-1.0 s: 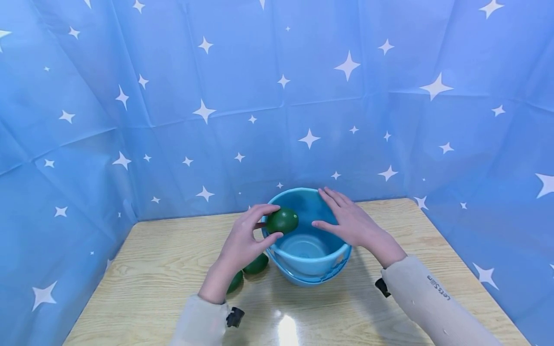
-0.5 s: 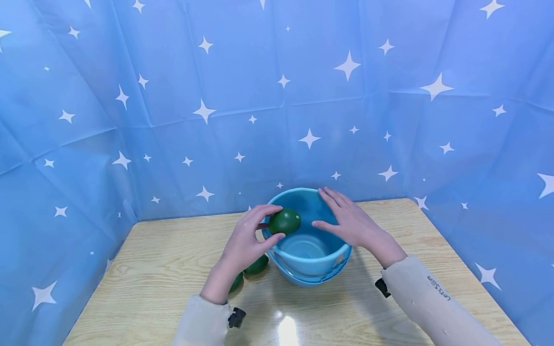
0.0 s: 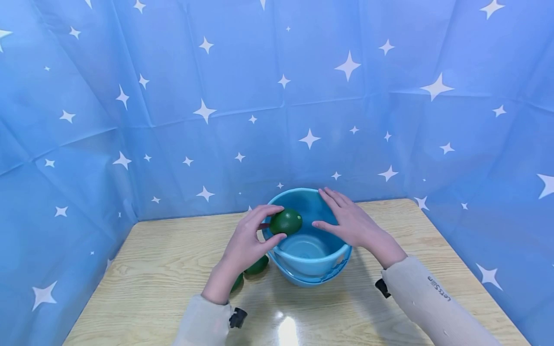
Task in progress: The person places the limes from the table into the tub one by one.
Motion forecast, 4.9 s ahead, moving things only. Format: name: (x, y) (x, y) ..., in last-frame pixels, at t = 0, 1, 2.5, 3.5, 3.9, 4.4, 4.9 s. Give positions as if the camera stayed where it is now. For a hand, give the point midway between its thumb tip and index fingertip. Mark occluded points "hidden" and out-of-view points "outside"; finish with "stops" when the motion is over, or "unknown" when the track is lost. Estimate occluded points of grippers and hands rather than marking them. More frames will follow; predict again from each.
green lime: (287, 222) (288, 223) (316, 253) stops
left hand: (292, 224) (293, 224) (273, 224) (261, 232) (258, 234) (256, 237) (254, 239)

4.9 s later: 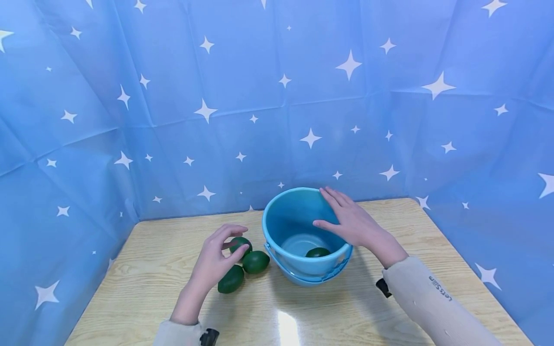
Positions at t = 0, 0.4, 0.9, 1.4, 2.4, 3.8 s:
left hand: (255, 239) (253, 240) (252, 243) (250, 246) (247, 254) (246, 262)

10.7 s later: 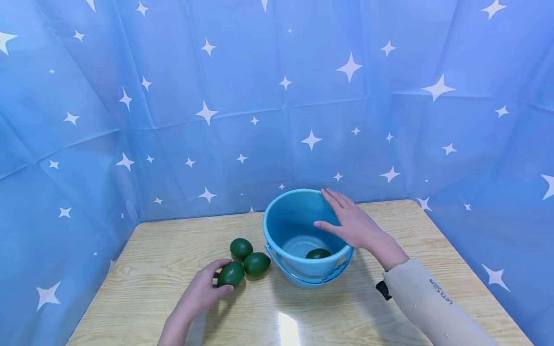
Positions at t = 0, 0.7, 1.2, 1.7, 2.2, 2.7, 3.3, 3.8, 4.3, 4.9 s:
green lime: (231, 275) (231, 272) (232, 269) (232, 266) (232, 263) (233, 261) (235, 259) (237, 257) (238, 253) (240, 249)
left hand: (239, 275) (241, 270) (241, 268) (240, 265) (240, 263) (241, 260) (242, 259) (244, 257) (244, 254) (246, 250)

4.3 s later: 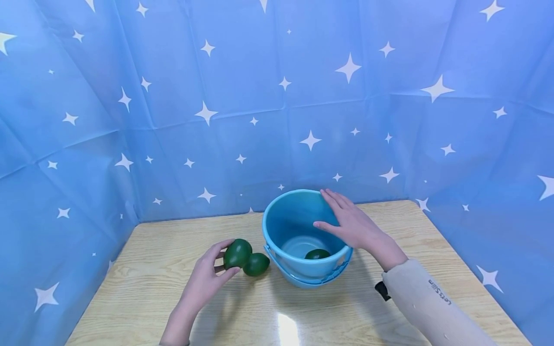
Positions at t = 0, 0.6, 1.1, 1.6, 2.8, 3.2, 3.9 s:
green lime: (237, 254) (239, 250) (242, 247) (244, 243) (249, 239) (251, 238) (253, 234)
left hand: (244, 254) (246, 250) (248, 247) (250, 244) (256, 241) (257, 239) (261, 235)

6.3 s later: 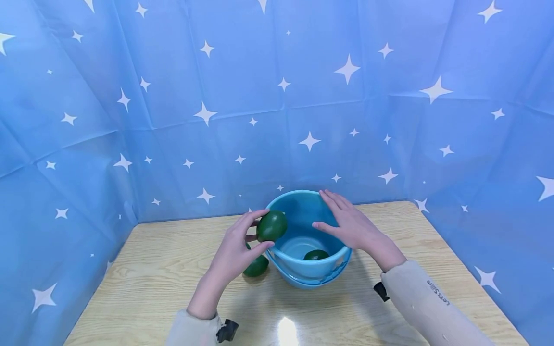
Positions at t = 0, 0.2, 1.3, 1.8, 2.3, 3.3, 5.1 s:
green lime: (272, 227) (273, 227) (278, 226) (279, 226) (280, 226) (281, 226) (298, 248)

